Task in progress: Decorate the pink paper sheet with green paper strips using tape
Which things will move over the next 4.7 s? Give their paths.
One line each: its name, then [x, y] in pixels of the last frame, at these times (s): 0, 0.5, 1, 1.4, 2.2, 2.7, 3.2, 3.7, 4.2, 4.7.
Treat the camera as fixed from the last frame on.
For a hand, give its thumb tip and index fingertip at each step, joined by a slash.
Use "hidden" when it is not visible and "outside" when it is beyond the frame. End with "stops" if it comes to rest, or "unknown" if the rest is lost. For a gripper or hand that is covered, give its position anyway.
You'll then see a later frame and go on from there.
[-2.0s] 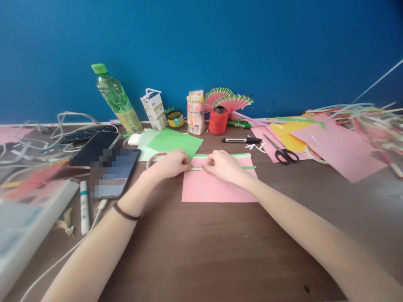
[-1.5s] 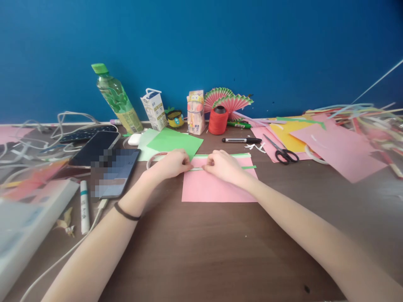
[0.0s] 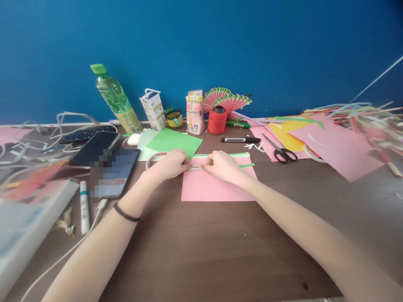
left hand: [191, 165]/[186, 170] [190, 165]/[186, 170] [190, 165]/[185, 170] [190, 165]/[185, 168] [189, 165]/[191, 166] [193, 167]/[195, 168] [193, 167]/[197, 169] [193, 167]/[198, 170] stops

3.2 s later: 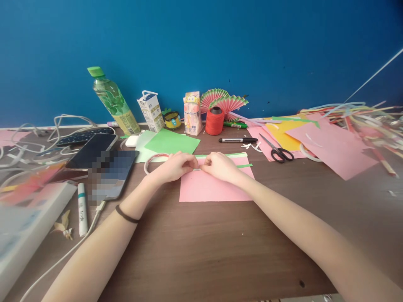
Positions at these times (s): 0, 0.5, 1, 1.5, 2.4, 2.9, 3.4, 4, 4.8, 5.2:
white tape roll: [157, 164] [157, 164] [157, 164] [157, 164] [163, 168] [167, 168] [173, 163] [179, 151] [180, 154] [180, 155]
left hand: [191, 168]/[195, 170] [191, 168]/[196, 171] [191, 168]/[196, 171] [191, 168]/[199, 170] [190, 160]/[191, 157] [195, 160]/[197, 159] [178, 175]/[174, 172] [182, 148]/[172, 155] [178, 142]/[180, 152] [176, 142]/[177, 150]
right hand: [204, 167]/[210, 172] [206, 167]/[208, 172] [205, 168]/[208, 172] [207, 166]/[212, 167] [208, 166]/[210, 165] [190, 166]/[191, 165] [192, 162]/[195, 163] [204, 138]/[208, 141] [204, 136]/[210, 143] [209, 132]/[215, 141]

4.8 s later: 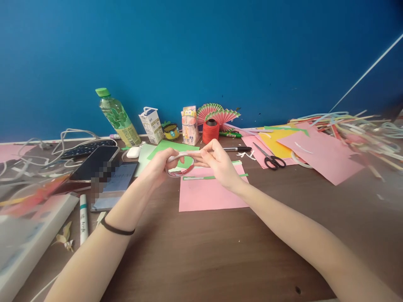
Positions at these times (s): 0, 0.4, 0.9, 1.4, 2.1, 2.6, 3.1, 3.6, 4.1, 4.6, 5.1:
white tape roll: [179, 164] [179, 165] [172, 171] [166, 176] stops
short white tape piece: hidden hidden [196, 149] [198, 155] [211, 161] [220, 170] [220, 175] stops
left hand: [177, 153]/[179, 162] [175, 154]/[176, 161] [167, 179]/[160, 185] [185, 153]/[186, 160] [200, 164]/[200, 167] [209, 173]/[208, 177] [209, 177]/[209, 179] stops
right hand: [200, 149]/[205, 155] [205, 145]/[211, 153] [208, 143]/[209, 148] [208, 152]/[207, 154] [220, 158]/[225, 163] [229, 172]/[235, 176] [231, 174]/[235, 177] stops

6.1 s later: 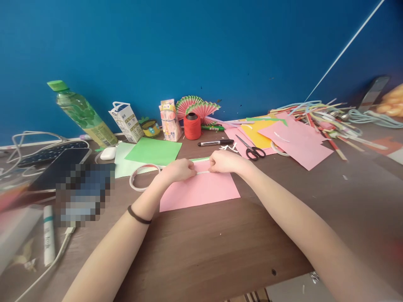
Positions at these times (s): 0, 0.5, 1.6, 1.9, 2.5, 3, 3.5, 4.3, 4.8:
white tape roll: [145, 177] [145, 177] [145, 177] [145, 177] [145, 181] [149, 157] [179, 148] [181, 152] [185, 147]
green paper strip: [201, 172] [201, 172] [201, 172] [201, 173] [190, 176] [180, 178] stops
short white tape piece: [203, 172] [202, 172] [205, 172] [205, 173] [194, 174] [184, 177] stops
left hand: [193, 173]/[189, 176] [195, 171]/[188, 176] [196, 174]/[186, 177] [193, 175]/[186, 176] [162, 173]/[155, 173] [156, 165]/[163, 158] [181, 162]/[190, 137] [184, 149]/[192, 145] [188, 166]/[196, 154]
right hand: [214, 171]/[216, 172] [213, 171]/[216, 172] [216, 172]/[224, 170] [217, 169]/[226, 168] [205, 170]/[210, 167] [194, 169]/[200, 171] [195, 149]/[183, 137] [194, 150]/[183, 135] [192, 159]/[187, 125]

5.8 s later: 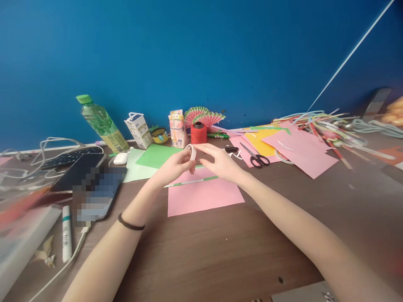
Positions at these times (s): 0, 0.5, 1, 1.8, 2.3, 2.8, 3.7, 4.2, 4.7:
left hand: [196, 163]/[199, 162] [196, 162]/[195, 165] [196, 161]/[195, 165] [196, 159]/[197, 164] [196, 158]/[199, 162] [197, 158]/[199, 162] [202, 163]/[201, 166] [200, 162]/[196, 161] [194, 157]/[191, 157]
right hand: [202, 159]/[190, 147] [203, 161]/[190, 155] [206, 159]/[191, 151] [206, 159]/[195, 152] [208, 160]/[197, 149] [209, 159]/[199, 148] [204, 155]/[205, 155] [209, 151]/[211, 154] [259, 163]/[256, 157]

